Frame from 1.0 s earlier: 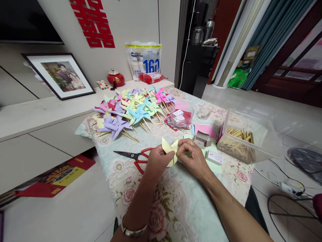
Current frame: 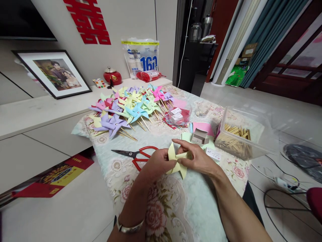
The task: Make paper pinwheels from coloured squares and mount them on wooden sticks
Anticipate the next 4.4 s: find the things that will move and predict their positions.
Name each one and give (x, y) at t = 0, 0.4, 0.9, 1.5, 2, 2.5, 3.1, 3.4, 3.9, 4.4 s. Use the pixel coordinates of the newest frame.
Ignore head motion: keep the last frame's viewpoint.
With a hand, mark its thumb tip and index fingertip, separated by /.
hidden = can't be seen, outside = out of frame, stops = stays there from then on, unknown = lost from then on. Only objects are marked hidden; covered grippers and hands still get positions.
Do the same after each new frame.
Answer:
yellow paper pinwheel: (178, 159) (178, 158) (176, 147) (170, 148) (166, 147) (167, 148) stops
left hand: (177, 164)/(178, 160) (179, 157)/(177, 155) (181, 150)/(179, 144) (173, 147)/(173, 142) (168, 146)/(170, 140) (171, 147)/(171, 143) (174, 150)/(173, 146) (174, 150)/(173, 146) (174, 151)/(173, 148) (173, 148)/(171, 145)
right hand: (181, 160)/(171, 141) (181, 159)/(173, 138) (178, 147)/(181, 129) (179, 147)/(178, 132) (177, 153)/(172, 150) (176, 152)/(175, 155) (177, 152)/(176, 155) (176, 152)/(176, 154) (177, 153)/(176, 155) (199, 138)/(197, 136)

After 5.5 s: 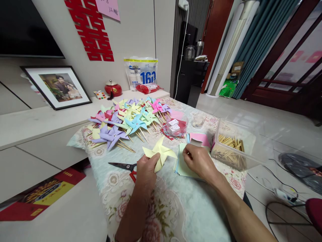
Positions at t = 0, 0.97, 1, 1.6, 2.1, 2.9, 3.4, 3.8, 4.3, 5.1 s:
yellow paper pinwheel: (159, 153) (148, 150) (148, 150) (146, 150) (147, 150) (155, 153) (159, 153) stops
left hand: (162, 153)/(160, 152) (150, 151)/(149, 152) (149, 151)/(149, 152) (148, 151)/(148, 150) (148, 151)/(148, 152) (158, 151)/(155, 150) (165, 154)/(161, 149) stops
right hand: (186, 154)/(184, 158) (168, 150)/(167, 154) (167, 151)/(167, 154) (165, 158)/(163, 158) (164, 161)/(163, 163) (169, 153)/(170, 154) (165, 156)/(166, 158) (165, 154)/(166, 156) stops

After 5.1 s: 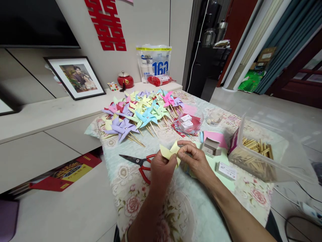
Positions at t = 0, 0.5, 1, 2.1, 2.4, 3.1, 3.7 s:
right hand: (179, 153)/(179, 156) (179, 153)/(178, 156) (178, 153)/(178, 157) (177, 153)/(180, 139) (177, 153)/(179, 141) (177, 153)/(178, 143) (184, 147)/(183, 140)

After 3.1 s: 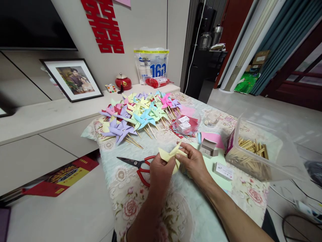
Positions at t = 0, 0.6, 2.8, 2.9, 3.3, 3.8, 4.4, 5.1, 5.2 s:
yellow paper pinwheel: (172, 155) (171, 155) (175, 156) (173, 155) (175, 158) (177, 156) (176, 157) (207, 193) (208, 193)
thin wooden stick: hidden hidden hidden hidden (180, 134) (158, 144) (157, 147) (186, 152) (186, 153)
left hand: (177, 156)/(174, 151) (177, 154)/(173, 150) (177, 154)/(174, 153) (176, 154)/(173, 152) (179, 158)/(176, 155) (180, 157)/(177, 156) (176, 158)/(175, 158) (196, 192)/(200, 192) (195, 192)/(200, 191)
right hand: (175, 154)/(176, 144) (182, 148)/(180, 141) unknown

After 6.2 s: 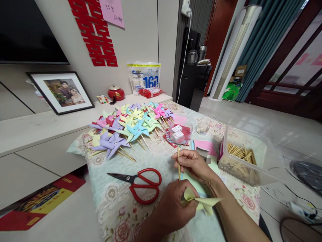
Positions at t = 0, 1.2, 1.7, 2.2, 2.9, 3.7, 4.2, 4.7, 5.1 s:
yellow paper pinwheel: (201, 202) (202, 210) (200, 206) (199, 202) (163, 167) (174, 168) (169, 168) (173, 167) (182, 168)
thin wooden stick: (179, 165) (159, 157) stops
thin wooden stick: hidden hidden hidden hidden (176, 153) (173, 157) (166, 158) (166, 157) (172, 167)
small metal thumbtack: hidden (203, 210) (200, 205) (199, 201) (162, 167) hidden hidden hidden hidden
left hand: (192, 203)/(195, 202) (198, 216)/(198, 206) (196, 212)/(195, 200) (197, 206)/(193, 197) (162, 167)/(162, 161) (175, 170)/(170, 169) (174, 169)/(169, 168) (168, 168)/(171, 167) (158, 166)/(173, 172)
right hand: (177, 160)/(173, 159) (229, 139)/(227, 138) unknown

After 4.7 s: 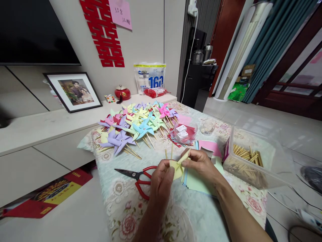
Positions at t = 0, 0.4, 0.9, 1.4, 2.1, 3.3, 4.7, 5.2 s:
yellow paper pinwheel: (178, 165) (187, 166) (200, 151) (190, 163) (182, 166) (183, 170) (180, 171) (178, 172)
thin wooden stick: (172, 155) (177, 165) (182, 156) (166, 160) (173, 160) (175, 163) stops
left hand: (173, 166)/(176, 165) (164, 163)/(178, 170) (171, 163)/(168, 155) (159, 158)/(160, 158) (174, 164)/(173, 159) (174, 167)/(176, 163) (174, 166)/(175, 165) (173, 169)/(174, 166)
right hand: (181, 163)/(182, 163) (186, 163)/(184, 160) (197, 153)/(196, 148) (190, 158)/(188, 153) (182, 164)/(180, 166) (181, 163)/(177, 167) stops

